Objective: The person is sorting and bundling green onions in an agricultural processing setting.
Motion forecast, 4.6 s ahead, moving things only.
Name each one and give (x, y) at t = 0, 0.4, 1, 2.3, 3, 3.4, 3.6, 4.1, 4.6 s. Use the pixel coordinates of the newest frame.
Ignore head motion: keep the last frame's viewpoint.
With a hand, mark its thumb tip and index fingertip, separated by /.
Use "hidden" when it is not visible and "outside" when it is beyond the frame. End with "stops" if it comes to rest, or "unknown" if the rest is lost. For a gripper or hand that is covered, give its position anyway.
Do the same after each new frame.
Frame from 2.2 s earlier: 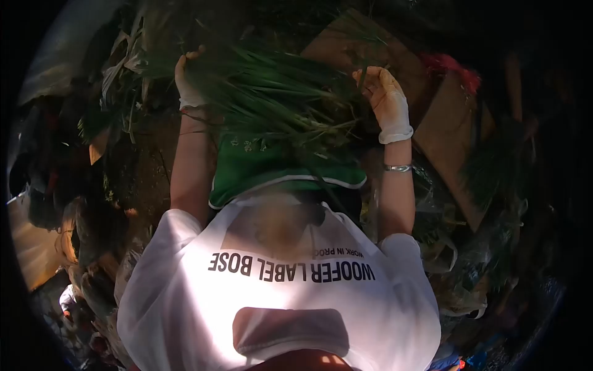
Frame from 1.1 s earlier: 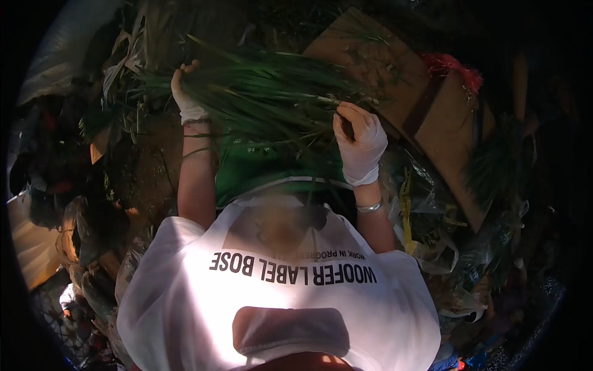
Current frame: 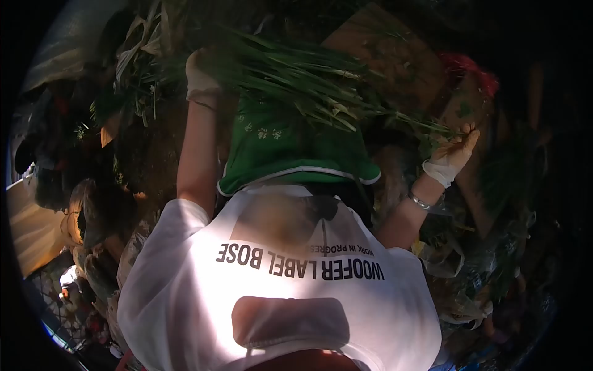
bunch of green onions: (276, 76) (276, 79) (259, 80) (272, 81) stops
left hand: (198, 50)/(203, 50) (195, 56)/(199, 53) (183, 53)/(191, 47) (196, 54)/(205, 50) (191, 59)/(199, 50) (191, 60)/(198, 54) (191, 59)/(196, 53) (195, 57)/(201, 52) (195, 55)/(199, 53)
right hand: (475, 133)/(469, 127) (392, 144)/(395, 135) (363, 93)/(355, 66) (405, 132)/(406, 126) (327, 121)/(334, 116) (337, 109)/(342, 101) (422, 137)/(425, 130) (330, 99)/(335, 90) (373, 107)/(365, 115)

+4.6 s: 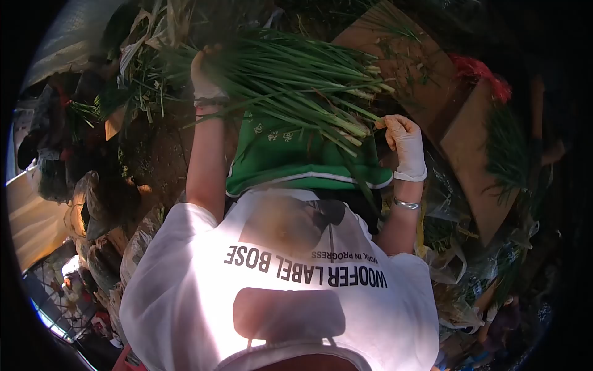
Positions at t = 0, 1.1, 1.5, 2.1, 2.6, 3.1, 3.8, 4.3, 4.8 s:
bunch of green onions: (283, 79) (281, 85) (278, 85) (263, 85) (267, 86) (268, 83) (268, 89) (275, 90) (274, 91)
clump of leafy weeds and thin stalks: hidden hidden hidden (343, 82) (461, 126) (509, 83) (387, 56) hidden hidden
left hand: (203, 53)/(208, 50) (194, 62)/(202, 55) (195, 60)/(202, 54) (179, 69)/(185, 62) (184, 69)/(187, 64) (184, 69)/(189, 60) (181, 73)/(187, 58) (184, 73)/(192, 57) (186, 67)/(190, 64)
right hand: (389, 114)/(380, 122) (392, 173)/(394, 160) (359, 108)/(366, 105) (383, 89)/(387, 77) (505, 164)/(503, 164) (501, 160)/(496, 152) (430, 123)/(419, 112) (400, 137)/(409, 123) (429, 142)/(417, 149)

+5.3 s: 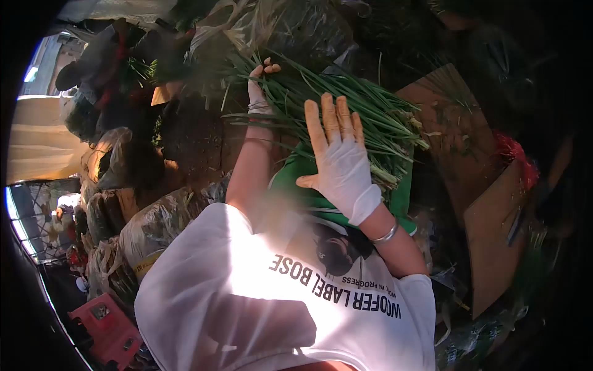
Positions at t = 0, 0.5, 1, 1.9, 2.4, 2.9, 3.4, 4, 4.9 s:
bunch of green onions: (329, 109) (306, 88) (329, 51) (341, 107) (339, 109) (335, 111) (329, 107) (330, 104) (335, 103)
left hand: (263, 66)/(269, 60) (255, 41)/(267, 35) (257, 65)/(306, 35) (268, 60)/(271, 54) (263, 61)/(270, 56) (258, 63)/(267, 55) (272, 64)/(274, 59) (259, 62)/(265, 55) (260, 63)/(265, 54)
right hand: (301, 179)/(314, 103) (281, 104)/(300, 47) (325, 67)/(323, 71) (475, 164)/(473, 146) (421, 142)/(433, 135) (472, 183)/(478, 177) (409, 144)/(416, 141) (570, 160)/(565, 140) (438, 74)/(434, 73)

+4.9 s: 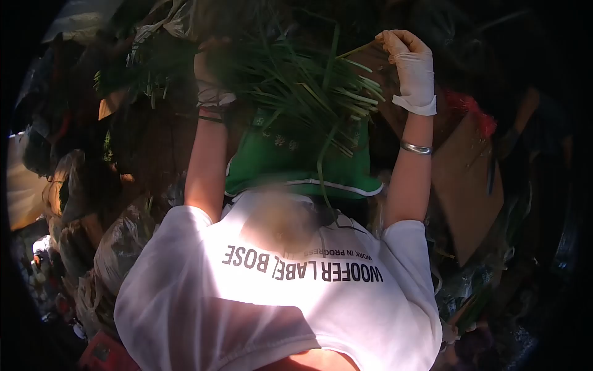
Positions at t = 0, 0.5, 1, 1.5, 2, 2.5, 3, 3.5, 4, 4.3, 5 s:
bunch of green onions: (283, 79) (284, 85) (282, 86) (284, 88) (281, 89) (282, 89) (281, 88) (286, 80) (329, 22) (346, 2) (295, 20)
left hand: (204, 51)/(209, 41) (208, 49)/(212, 41) (209, 53)/(210, 49) (207, 54)/(214, 47) (209, 53)/(217, 45) (212, 52)/(219, 45) (207, 53)/(217, 41) (194, 42)/(199, 37) unknown
right hand: (383, 35)/(379, 35) (409, 146)/(419, 114) (455, 168)/(444, 164) (482, 197)/(475, 199) (350, 120)/(348, 110) (414, 154)/(414, 151) (349, 114)/(356, 107) (398, 123)/(398, 120) (425, 128)/(416, 96) (422, 105)/(420, 94) (424, 127)/(432, 110)

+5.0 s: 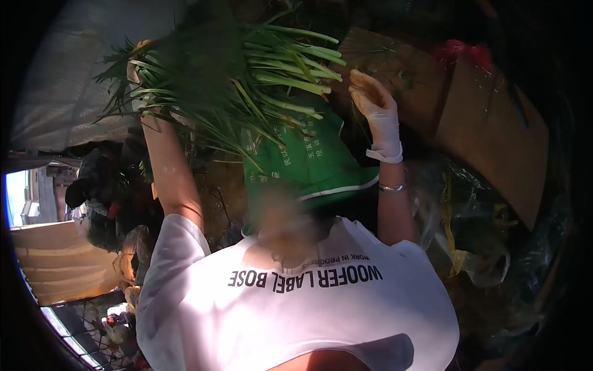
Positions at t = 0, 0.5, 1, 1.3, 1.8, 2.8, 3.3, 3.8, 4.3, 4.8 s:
bunch of green onions: (230, 79) (242, 85) (243, 87) (241, 89) (230, 84) (244, 91) (249, 92) (233, 94) (240, 99) (243, 104)
left hand: (131, 56)/(144, 45) (165, 57)/(171, 51) (161, 57)/(167, 52) (161, 57)/(166, 55) (165, 55)/(172, 51) (168, 65)/(173, 61) (164, 70)/(171, 64) (163, 82)/(169, 74) (171, 89)/(174, 84) (175, 94)/(177, 91)
right hand: (356, 94)/(358, 74) (355, 78)/(351, 73) (304, 77)/(323, 52) (310, 40)/(307, 43) (292, 44)/(305, 40) (305, 93)/(310, 86) (305, 94)/(306, 92) (384, 150)/(390, 143) (325, 75)/(321, 68) (321, 91)/(324, 90)

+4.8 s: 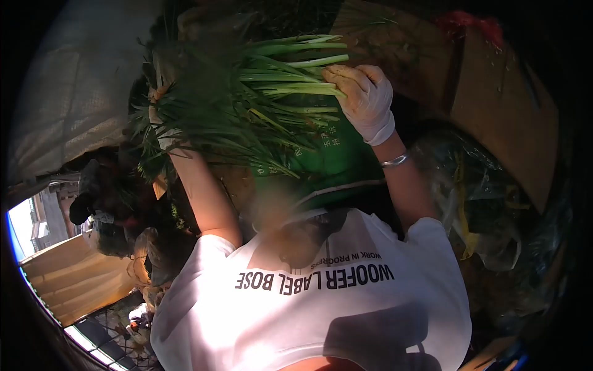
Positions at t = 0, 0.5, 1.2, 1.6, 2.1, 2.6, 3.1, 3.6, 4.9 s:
bunch of green onions: (236, 95) (249, 105) (232, 108) (233, 107) (230, 110) (227, 109) (235, 107) (235, 105) (239, 103)
left hand: (158, 97)/(160, 94) (183, 91)/(178, 90) (150, 106)/(151, 100) (153, 101)/(156, 100) (140, 104)/(147, 100) (136, 105)/(139, 112) (148, 96)/(148, 100) (149, 108)/(155, 98) (152, 100)/(156, 89)
right hand: (329, 80)/(332, 80) (392, 90)/(383, 86) (310, 89)/(294, 59) (324, 74)/(303, 74) (395, 104)/(393, 81) (271, 47)/(283, 46) (349, 23)/(340, 19) (322, 91)/(319, 70) (372, 64)/(367, 60)

